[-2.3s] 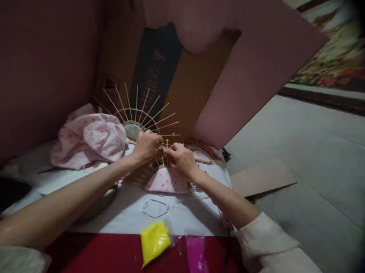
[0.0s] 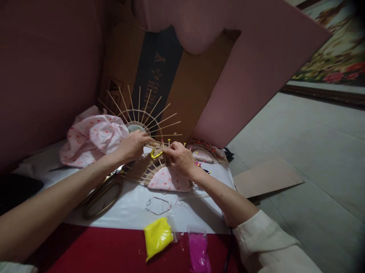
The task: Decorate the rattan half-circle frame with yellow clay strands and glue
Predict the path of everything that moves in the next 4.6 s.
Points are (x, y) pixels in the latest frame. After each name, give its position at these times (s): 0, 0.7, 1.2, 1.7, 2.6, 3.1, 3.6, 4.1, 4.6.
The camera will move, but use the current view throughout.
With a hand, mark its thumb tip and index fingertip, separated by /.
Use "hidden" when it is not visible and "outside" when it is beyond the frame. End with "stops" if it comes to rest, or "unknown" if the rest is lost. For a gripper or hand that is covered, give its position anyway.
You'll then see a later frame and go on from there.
yellow clay strand: (156, 155) (158, 154) (160, 156) (162, 157) (163, 159) (163, 161) (164, 162) stops
left hand: (141, 145)/(153, 143) (156, 147)/(156, 150) (158, 154)/(157, 155) (155, 155)/(157, 154) (166, 155)/(161, 166) (169, 155)/(162, 166) (168, 154)/(162, 168) (168, 157)/(160, 169) (168, 156)/(159, 172)
right hand: (168, 155)/(162, 152) (169, 153)/(163, 151) (162, 157)/(156, 165) (161, 163)/(161, 164) (163, 166)/(161, 168) (163, 167)/(161, 170) (163, 167)/(163, 169) stops

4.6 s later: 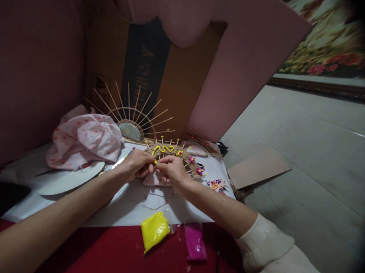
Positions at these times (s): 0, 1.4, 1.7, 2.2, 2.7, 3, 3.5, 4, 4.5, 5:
yellow clay strand: (156, 162) (155, 150) (154, 152) (152, 153) (153, 154) (153, 154) (152, 155) (149, 155) stops
left hand: (161, 153)/(153, 169) (149, 155)/(151, 156) (148, 155)/(150, 155) (149, 155)/(152, 153) (148, 155)/(150, 156) (148, 155)/(150, 155) (147, 155)/(150, 154) (143, 155)/(148, 156) stops
right hand: (155, 165)/(158, 165) (160, 152)/(158, 152) (158, 154)/(156, 153) (156, 154)/(154, 154) (159, 155)/(156, 154) (159, 155)/(157, 155) (153, 158)/(151, 154) (151, 155)/(150, 153) (152, 155)/(150, 155) (149, 154)/(150, 155)

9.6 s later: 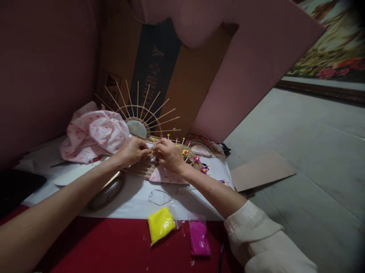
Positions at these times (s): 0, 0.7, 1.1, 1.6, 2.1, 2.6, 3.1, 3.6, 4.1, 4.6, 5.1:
floral-patterned hot glue gun: (224, 184) (224, 184) (231, 193) (204, 166) (165, 151) (161, 152) (162, 150) (159, 148) (158, 148) (157, 151) (157, 155)
left hand: (153, 151)/(147, 157) (151, 152)/(148, 154) (149, 151)/(152, 149) (151, 153)/(150, 154) (150, 154)/(150, 156) (150, 155)/(150, 156) (149, 155)/(150, 156) (148, 155)/(150, 156) stops
right hand: (155, 152)/(154, 152) (228, 197)/(230, 195) (227, 194)/(226, 191) (203, 174)/(200, 180) (168, 163)/(176, 168) (167, 162)/(176, 168) (167, 160)/(175, 166) (166, 159)/(172, 163) (164, 158)/(172, 162) (163, 160)/(170, 165) (162, 163)/(170, 168)

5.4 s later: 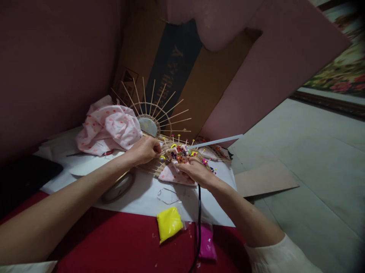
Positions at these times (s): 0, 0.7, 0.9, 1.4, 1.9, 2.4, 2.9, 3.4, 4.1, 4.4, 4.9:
yellow clay strand: (163, 157) (161, 156) (161, 156) (161, 156) (165, 154) (165, 154) (166, 153) (166, 151) (175, 150) (177, 155) (183, 163)
floral-patterned hot glue gun: (178, 155) (175, 153) (174, 152) (176, 150) (190, 145) (230, 156) (229, 193) (236, 189) stops
left hand: (158, 155)/(160, 155) (158, 154)/(159, 155) (157, 154)/(160, 155) (157, 153)/(159, 155) (158, 154)/(159, 155) (160, 154)/(159, 155) (162, 152)/(160, 152) (163, 145)/(163, 145) (177, 146)/(172, 145) (179, 148)/(177, 149) (184, 156)/(182, 155)
right hand: (174, 164)/(182, 169) (171, 162)/(179, 168) (172, 161)/(179, 167) (172, 159)/(179, 164) (179, 150)/(184, 155) (219, 164)/(216, 166) (227, 197)/(229, 195) (189, 157)/(186, 159) (175, 156)/(175, 155) (186, 156)/(182, 155) (189, 165)/(183, 159)

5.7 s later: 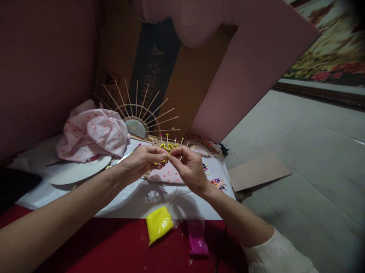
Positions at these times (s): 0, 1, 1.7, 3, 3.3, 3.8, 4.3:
yellow clay strand: (164, 159) (164, 155) (161, 154) (160, 154) (158, 153) (156, 153) (156, 151)
left hand: (170, 157)/(168, 158) (166, 154)/(161, 158) (164, 152)/(161, 151) (168, 151)/(156, 160) (165, 156)/(162, 156) (149, 153)/(154, 153) (149, 154)/(155, 153)
right hand: (168, 155)/(170, 157) (167, 153)/(165, 155) (164, 154)/(163, 155) (163, 155)/(161, 154) (166, 154)/(163, 156) (163, 150)/(160, 152) (164, 149)/(158, 148)

